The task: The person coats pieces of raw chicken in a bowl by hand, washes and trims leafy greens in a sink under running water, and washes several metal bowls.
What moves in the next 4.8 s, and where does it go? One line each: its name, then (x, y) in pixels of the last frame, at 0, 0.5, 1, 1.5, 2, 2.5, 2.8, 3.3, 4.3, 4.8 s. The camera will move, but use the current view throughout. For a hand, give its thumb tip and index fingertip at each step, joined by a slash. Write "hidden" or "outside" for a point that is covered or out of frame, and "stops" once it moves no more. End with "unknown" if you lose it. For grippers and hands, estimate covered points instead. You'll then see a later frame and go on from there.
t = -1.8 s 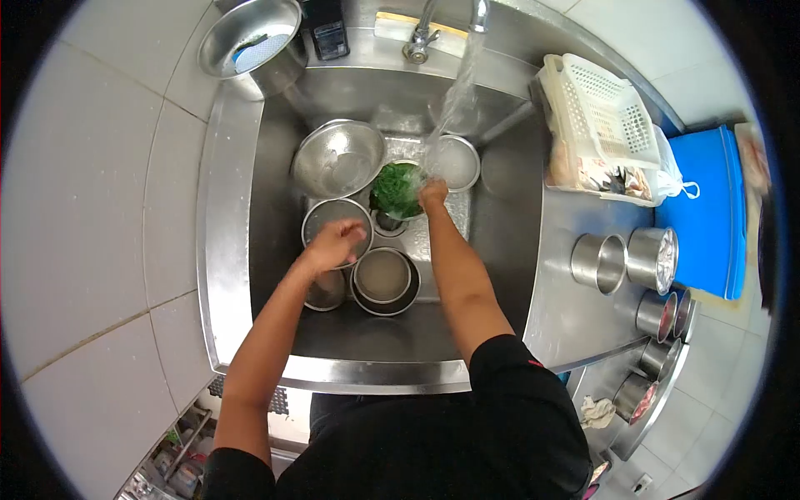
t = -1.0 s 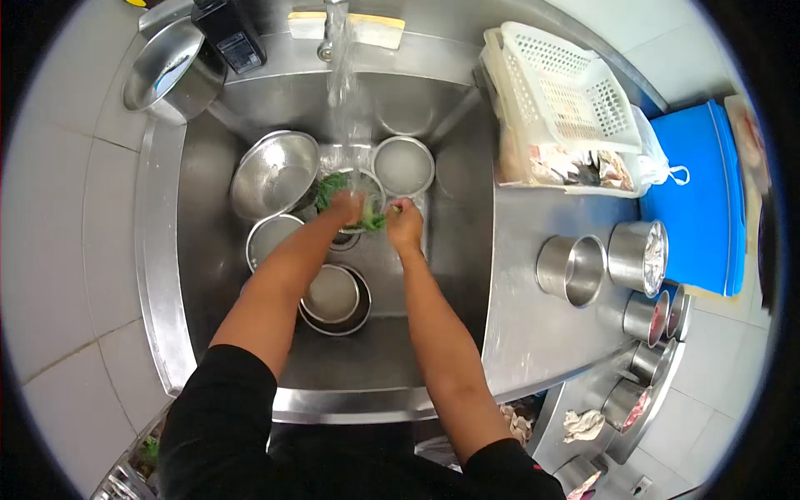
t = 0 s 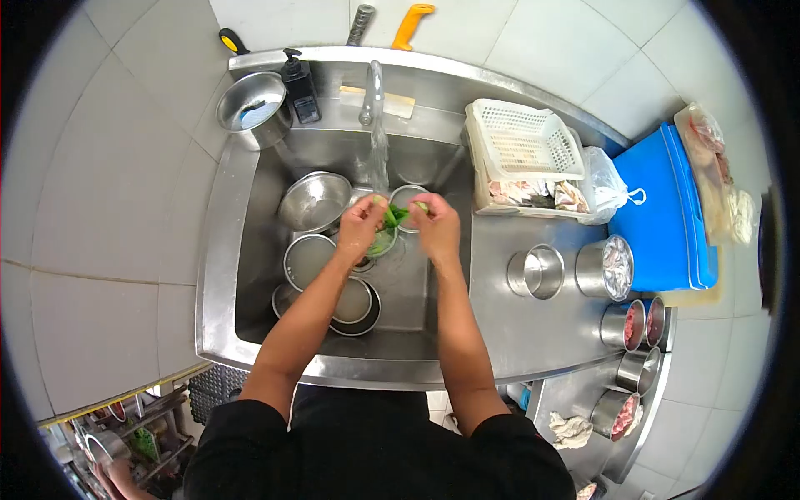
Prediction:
bunch of leafy greens: (392, 215) (405, 192) (392, 175) (371, 181) (360, 196) (325, 207) (360, 151) (368, 183) (263, 273) (327, 212)
left hand: (382, 203)/(386, 202) (341, 148)/(342, 148) (400, 159)/(405, 164) (387, 176)/(386, 178) (372, 203)/(367, 188) (335, 211)/(330, 208) (382, 170)/(375, 168) (381, 197)/(379, 194) (275, 260)/(273, 253) (340, 213)/(334, 208)
right hand: (413, 209)/(414, 207) (417, 179)/(420, 171) (399, 162)/(401, 155) (379, 163)/(384, 166) (360, 181)/(362, 182) (387, 227)/(387, 229) (455, 379)/(453, 378) (438, 477)/(438, 476) (377, 244)/(379, 242) (373, 200)/(376, 194)

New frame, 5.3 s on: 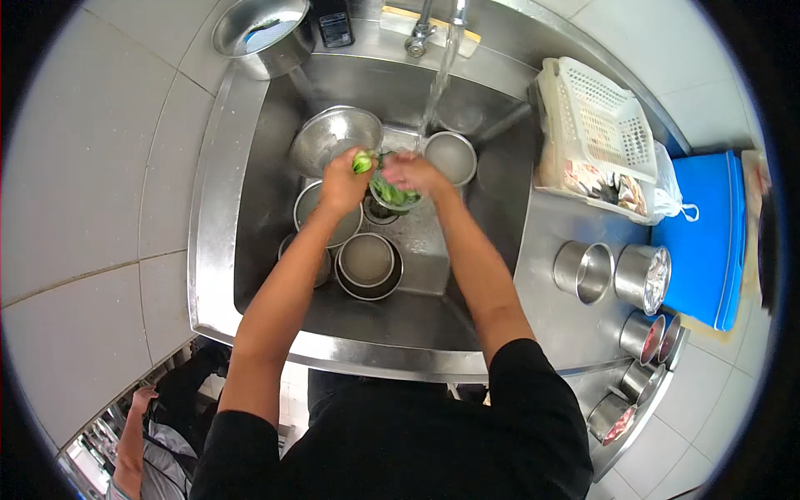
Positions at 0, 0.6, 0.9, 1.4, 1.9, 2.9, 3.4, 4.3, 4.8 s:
bunch of leafy greens: (362, 164) (282, 208) (281, 216) (299, 167) (406, 132) (393, 128) (388, 121) (432, 129) (423, 126)
left hand: (377, 164)/(368, 152) (300, 200)/(297, 196) (298, 208)/(297, 203) (323, 161)/(323, 161) (426, 141)/(410, 115) (402, 114)/(401, 105) (393, 102)/(385, 97) (447, 122)/(438, 111) (421, 94)/(421, 95)
right hand: (382, 166)/(385, 172) (373, 191)/(391, 179) (383, 185)/(389, 179) (415, 149)/(410, 141) (420, 97)/(410, 128) (420, 122)/(416, 102) (419, 112)/(418, 99) (458, 111)/(448, 104) (461, 102)/(447, 93)

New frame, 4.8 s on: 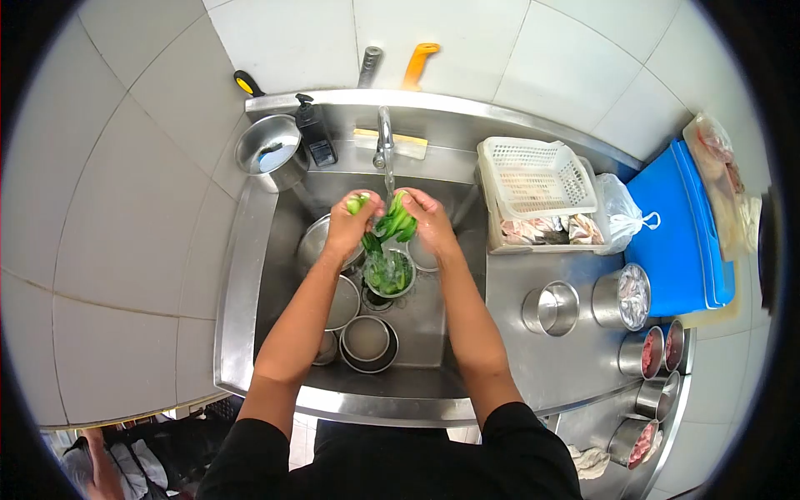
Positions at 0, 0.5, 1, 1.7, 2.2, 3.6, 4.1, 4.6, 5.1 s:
bunch of leafy greens: (381, 220) (383, 214) (292, 252) (309, 255) (356, 239) (311, 252) (390, 240) (358, 235) (278, 254)
left hand: (376, 199)/(378, 199) (386, 184)/(388, 187) (313, 245)/(302, 236) (329, 257)/(322, 245) (368, 245)/(355, 231) (330, 255)/(322, 242) (404, 259)/(404, 241) (374, 243)/(371, 221) (293, 265)/(283, 239)
right hand: (403, 199)/(396, 194) (378, 187)/(382, 185) (370, 276)/(377, 271) (394, 247)/(395, 245) (378, 237)/(373, 229) (400, 230)/(396, 225) (392, 212)/(395, 212) (390, 234)/(389, 235) (394, 271)/(400, 272)

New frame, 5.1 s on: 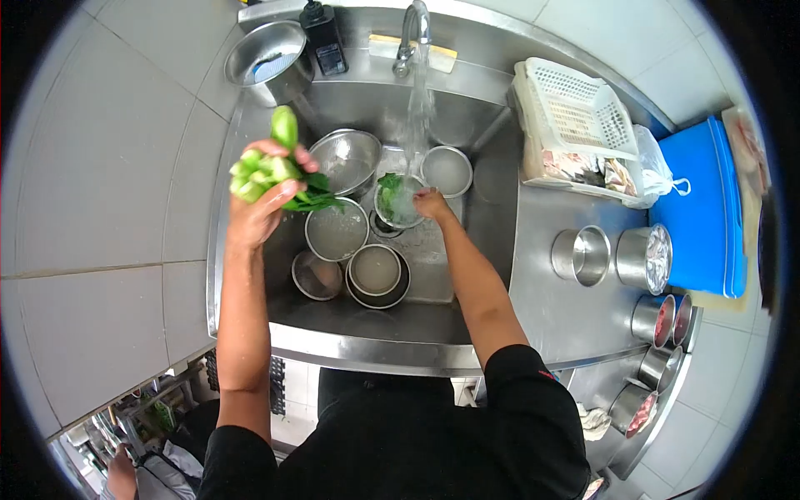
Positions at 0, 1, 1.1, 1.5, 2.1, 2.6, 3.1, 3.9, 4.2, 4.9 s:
bunch of leafy greens: (275, 172) (285, 214) (314, 212) (358, 216) (372, 211) (334, 201) (310, 169) (435, 100) (358, 116) (265, 153)
small steel bowl: (402, 201) (402, 201) (402, 201) (402, 201) (402, 201) (402, 201) (402, 201) (402, 201) (402, 201) (419, 231)
left hand: (296, 186)/(282, 151) (304, 222)/(295, 198) (333, 220)/(326, 198) (376, 235)/(374, 212) (387, 240)/(381, 216) (358, 210)/(345, 191) (340, 178)/(313, 139) (452, 112)/(444, 99) (375, 118)/(365, 110) (283, 152)/(276, 140)
right hand: (408, 196)/(413, 197) (413, 216)/(414, 211) (407, 210)/(404, 208) (401, 176)/(390, 182) (405, 176)/(391, 176) (414, 157)/(403, 149) (438, 98)/(437, 97) (461, 75)/(442, 85) (389, 86)/(385, 104) (410, 222)/(422, 212)

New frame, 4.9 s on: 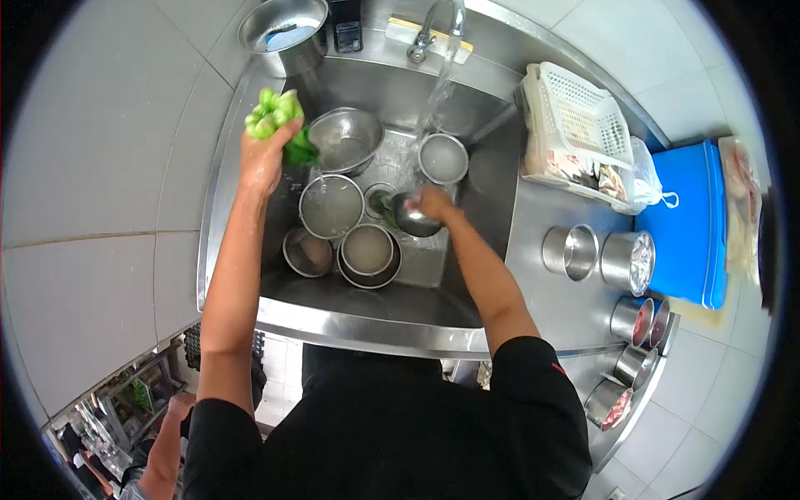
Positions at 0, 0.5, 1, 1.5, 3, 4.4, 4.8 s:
bunch of leafy greens: (279, 121) (452, 80) (428, 123) (315, 152) (461, 80) (256, 152) (269, 138)
small steel bowl: (415, 214) (456, 207) (433, 242) (425, 258) stops
straight-sided steel pot: (571, 251) (571, 251) (571, 251) (571, 251) (571, 249) (406, 129) (421, 243)
left hand: (299, 122)/(291, 109) (457, 94)/(452, 78) (427, 139)/(434, 112) (330, 163)/(320, 144) (466, 96)/(468, 77) (283, 154)/(267, 129) (306, 149)/(273, 101)
right hand: (407, 204)/(418, 196) (457, 198)/(461, 200) (417, 235)/(420, 235) (398, 218)/(399, 217) (573, 258)/(582, 255) (412, 99)/(414, 110) (418, 220)/(424, 228)

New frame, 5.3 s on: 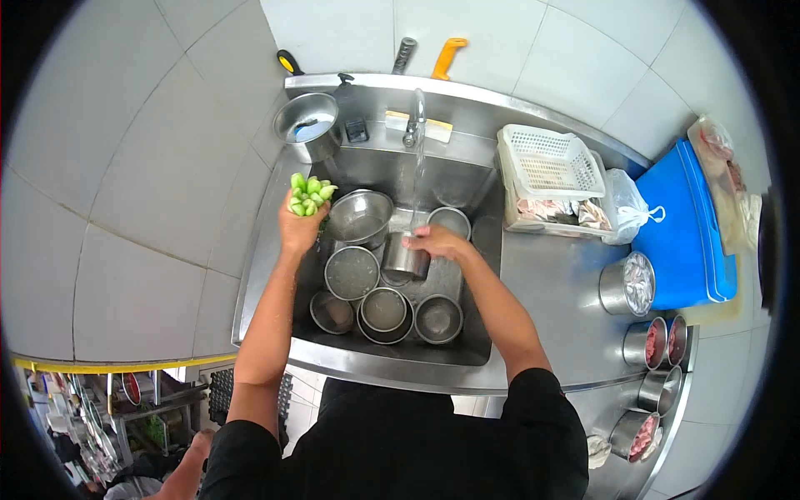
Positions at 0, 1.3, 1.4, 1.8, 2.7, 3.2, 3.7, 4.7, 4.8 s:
bunch of leafy greens: (310, 196) (338, 191) (363, 192) (422, 186) (439, 188) hidden hidden hidden hidden
straight-sided steel pot: (406, 256) (388, 230) (394, 223) (428, 207) (440, 187) (421, 185) (418, 188) (356, 153) (347, 151)
left hand: (329, 203)/(317, 187) (354, 191)/(344, 176) (379, 194)/(368, 175) (439, 200)/(430, 180) (436, 166)/(432, 180) (406, 171)/(414, 176) (404, 173)/(410, 177) (390, 164)/(371, 136) (378, 162)/(363, 135)
right hand: (404, 237)/(412, 245) (394, 257)/(395, 252) (397, 253)/(397, 249) (426, 238)/(424, 236) (444, 215)/(443, 211) (407, 176)/(412, 177) (401, 187)/(405, 186) (364, 159)/(364, 146) (362, 153)/(355, 138)

